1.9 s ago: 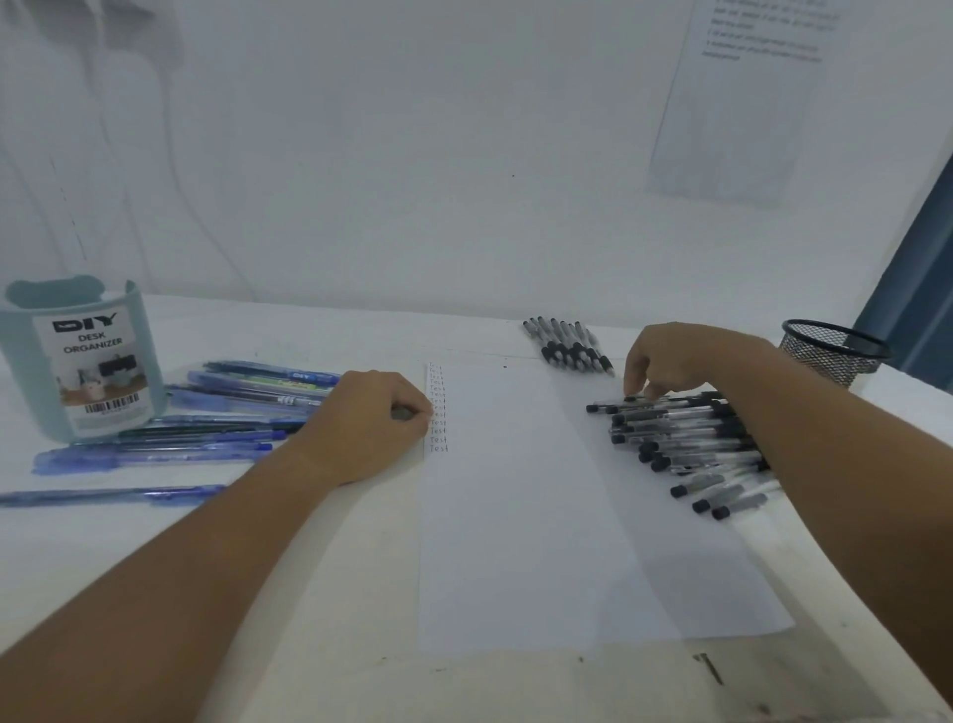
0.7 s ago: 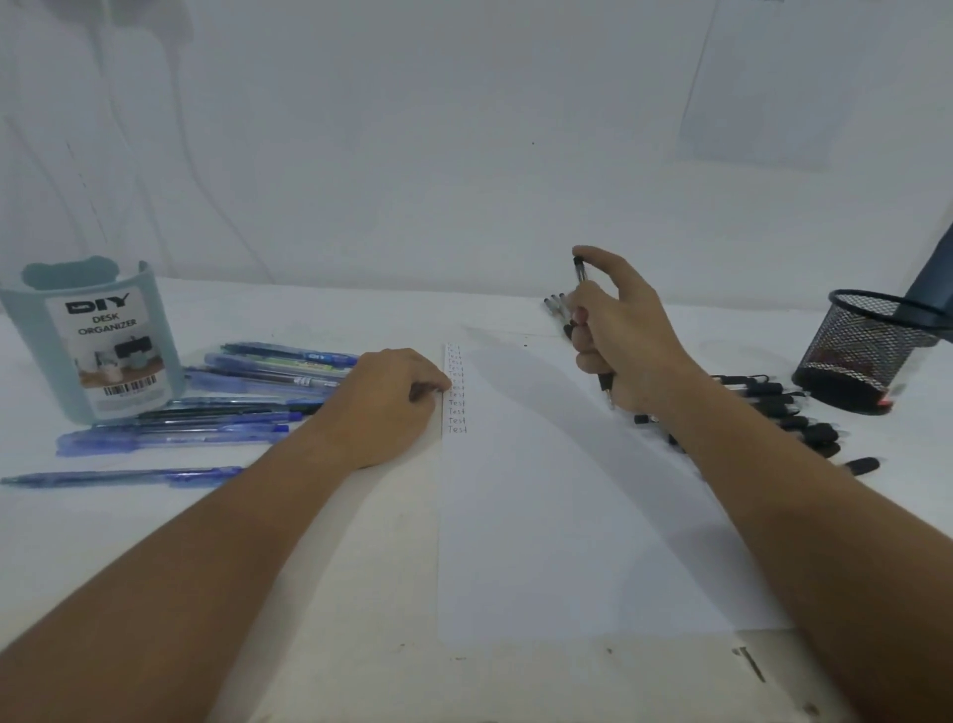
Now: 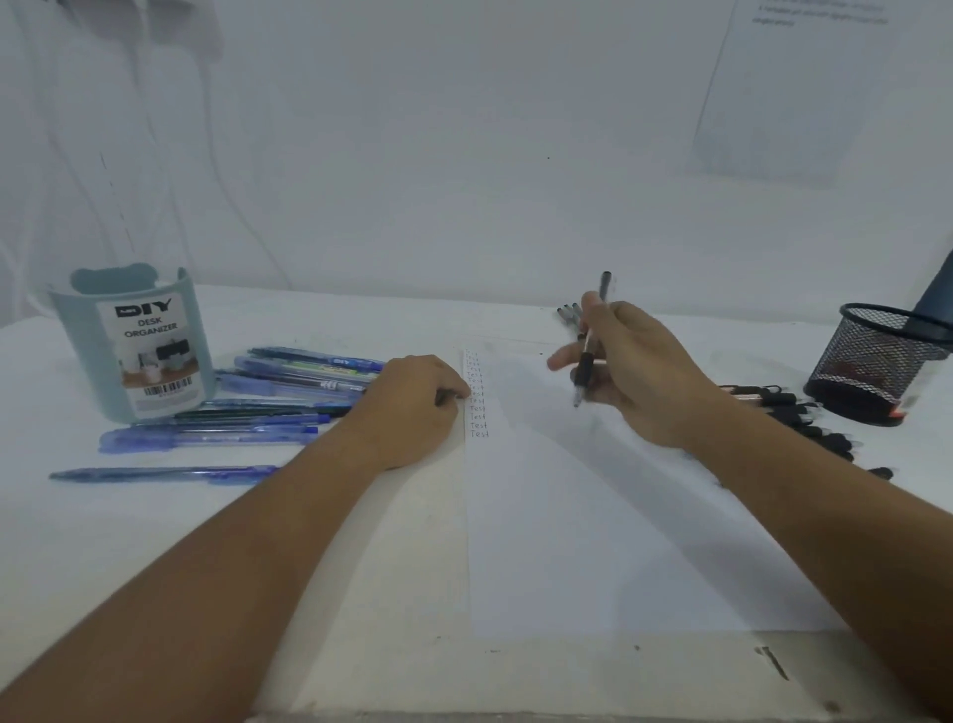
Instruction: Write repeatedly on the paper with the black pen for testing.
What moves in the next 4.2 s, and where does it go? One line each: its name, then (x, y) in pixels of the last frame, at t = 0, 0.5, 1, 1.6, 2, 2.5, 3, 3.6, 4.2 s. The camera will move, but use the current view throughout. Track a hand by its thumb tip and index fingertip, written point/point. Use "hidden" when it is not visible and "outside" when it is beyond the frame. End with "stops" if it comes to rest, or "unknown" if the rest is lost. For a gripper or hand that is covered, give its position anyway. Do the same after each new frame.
black click pen: (591, 338) (542, 357) (533, 367) (532, 368) (534, 368) (538, 368) (541, 364) (568, 350) (591, 358)
right hand: (585, 295)/(574, 329) (497, 375)/(517, 371) (488, 416)/(507, 386) (484, 413)/(506, 389) (491, 416)/(507, 389) (494, 418)/(513, 386) (499, 414)/(516, 386) (542, 332)/(544, 363) (599, 313)/(557, 326)

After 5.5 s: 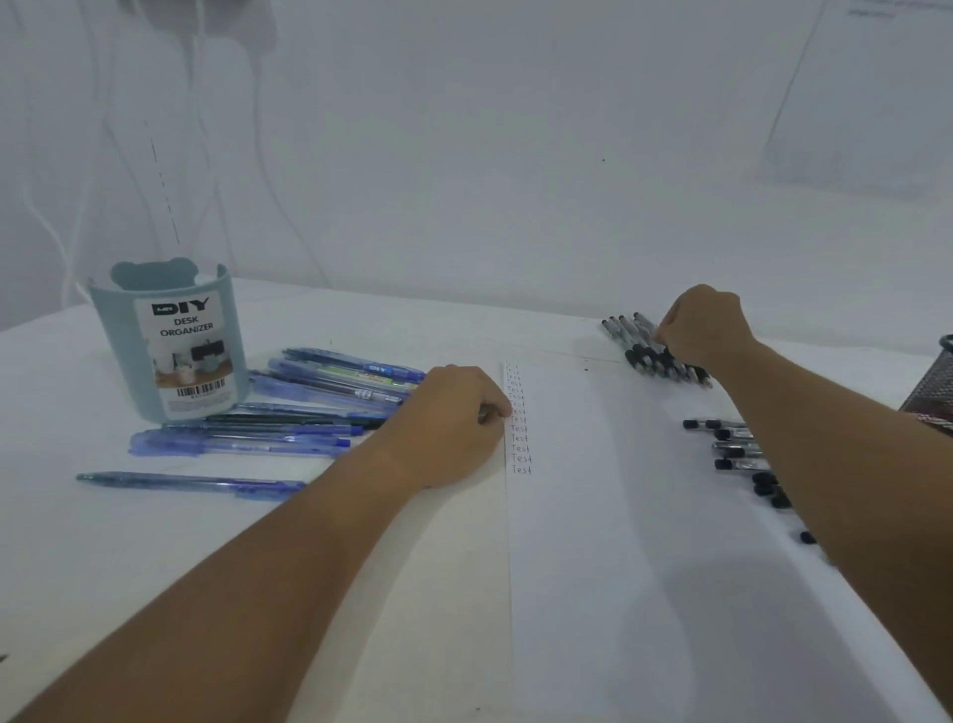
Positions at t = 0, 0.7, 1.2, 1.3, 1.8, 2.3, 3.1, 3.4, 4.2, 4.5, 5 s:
black click pen: hidden hidden (768, 430) (767, 429) (671, 334) (703, 359) (671, 342) (626, 372) (594, 413) stops
left hand: (487, 405)/(511, 406) (488, 407)/(513, 407) (488, 408)/(512, 408) (489, 407)/(513, 407) (487, 409)/(511, 409) (486, 409)/(512, 409) (486, 409)/(511, 409) (488, 407)/(511, 404) (487, 407)/(511, 405) (487, 408)/(511, 407) (481, 413)/(497, 425)
right hand: (667, 330)/(676, 335) (734, 387)/(681, 404) (739, 404)/(693, 414) (732, 405)/(695, 413) (673, 333)/(643, 317) (681, 325)/(678, 256) (659, 303)/(657, 327) (569, 401)/(586, 387) (539, 457)/(571, 417) stops

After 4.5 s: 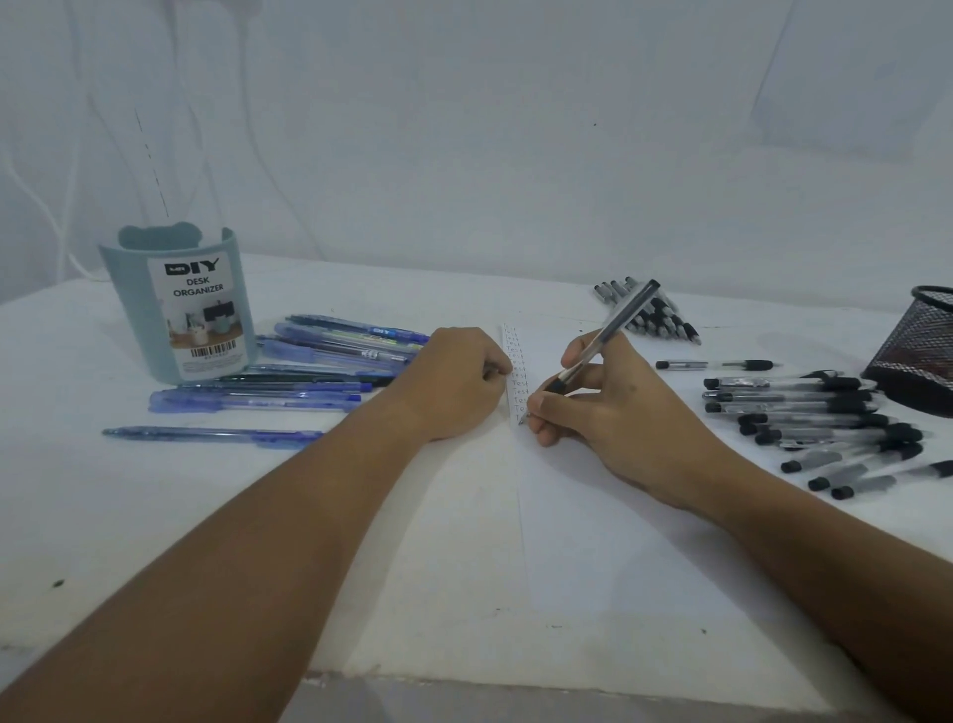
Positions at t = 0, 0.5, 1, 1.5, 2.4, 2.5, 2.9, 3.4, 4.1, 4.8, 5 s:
black click pen: (593, 349) (594, 349) (600, 348) (609, 348) (637, 290) (633, 304) (629, 326) (645, 292) (674, 300) stops
left hand: (489, 364)/(511, 364) (483, 369)/(498, 381) (487, 365)/(511, 367) (487, 364)/(511, 363) (489, 363)/(511, 363) (486, 366)/(511, 363) (489, 367)/(514, 364) (490, 366)/(513, 363) (505, 365)/(515, 368) stops
right hand: (535, 398)/(568, 364) (540, 399)/(571, 365) (546, 406)/(573, 364) (554, 403)/(585, 362) (620, 264)/(616, 296) (613, 283)/(607, 302) (622, 286)/(609, 299) (624, 269)/(618, 277) (687, 293)/(702, 293) (707, 300)/(704, 296) (708, 318)/(697, 324)

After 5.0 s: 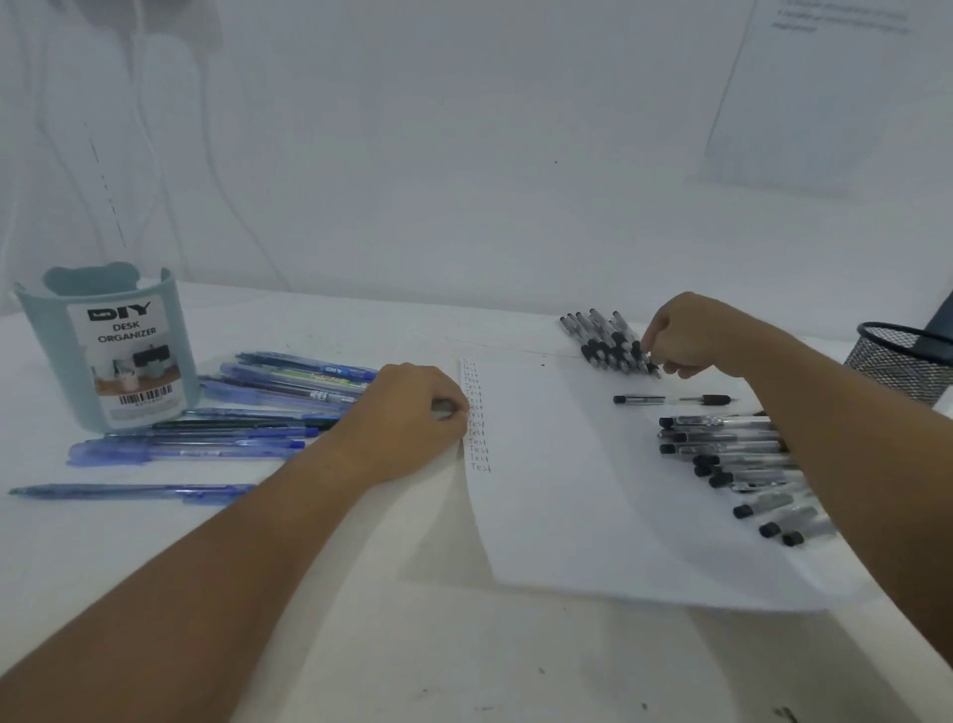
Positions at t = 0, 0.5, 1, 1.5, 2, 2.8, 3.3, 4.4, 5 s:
black click pen: (675, 400) (685, 407) (634, 364) (653, 396) (579, 420) (485, 471) (477, 482) (495, 483) (507, 488)
left hand: (462, 408)/(471, 407) (459, 407)/(470, 405) (443, 404)/(468, 404) stops
right hand: (666, 353)/(656, 358) (666, 391)/(642, 392) (616, 329)/(597, 286) (598, 339)/(586, 303) (575, 331)/(574, 363) (494, 458)/(526, 413) (493, 463)/(524, 416) (498, 462)/(527, 415) (506, 461)/(533, 415)

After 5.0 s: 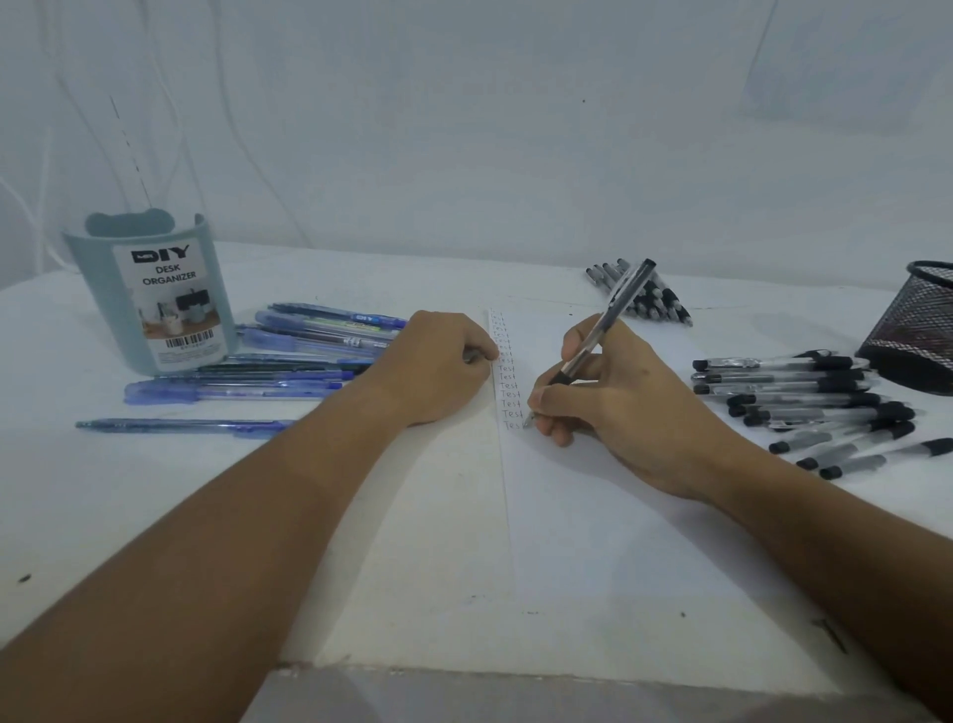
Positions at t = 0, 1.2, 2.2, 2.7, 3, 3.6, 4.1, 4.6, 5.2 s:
black click pen: (593, 340) (592, 337) (613, 325) (651, 317) (706, 212) (661, 289) (672, 285) stops
black click pen: (774, 362) (774, 362) (774, 362) (774, 362) (774, 362) (774, 362) (774, 362) (807, 351) (762, 307)
right hand: (539, 400)/(567, 354) (537, 393)/(568, 351) (601, 291)/(595, 332) (639, 296)/(628, 321) (675, 236)/(671, 253) (663, 268)/(676, 279) (689, 280)/(673, 293) (728, 358)/(696, 361) (706, 318)/(688, 322)

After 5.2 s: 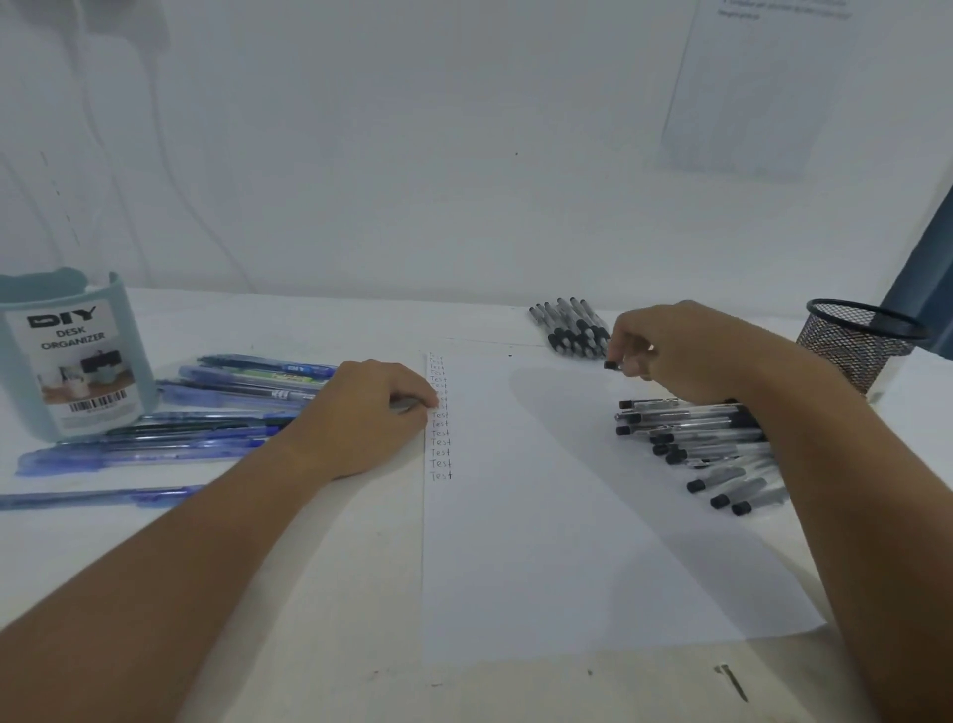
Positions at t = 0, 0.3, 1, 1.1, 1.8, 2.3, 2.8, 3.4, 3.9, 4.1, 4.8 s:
black click pen: (643, 362) (595, 315) (570, 370) (553, 359) (443, 415) (424, 427) (422, 432) (438, 424) (446, 428) (445, 423) (510, 387)
right hand: (629, 358)/(612, 363) (576, 311)/(559, 290) (552, 331)/(551, 286) (544, 314)/(544, 294) (454, 448)/(477, 415) (452, 453)/(471, 423) (447, 453)/(473, 425) (457, 451)/(479, 421) (466, 451)/(486, 418) (462, 447)/(483, 420) (546, 345)/(528, 374)

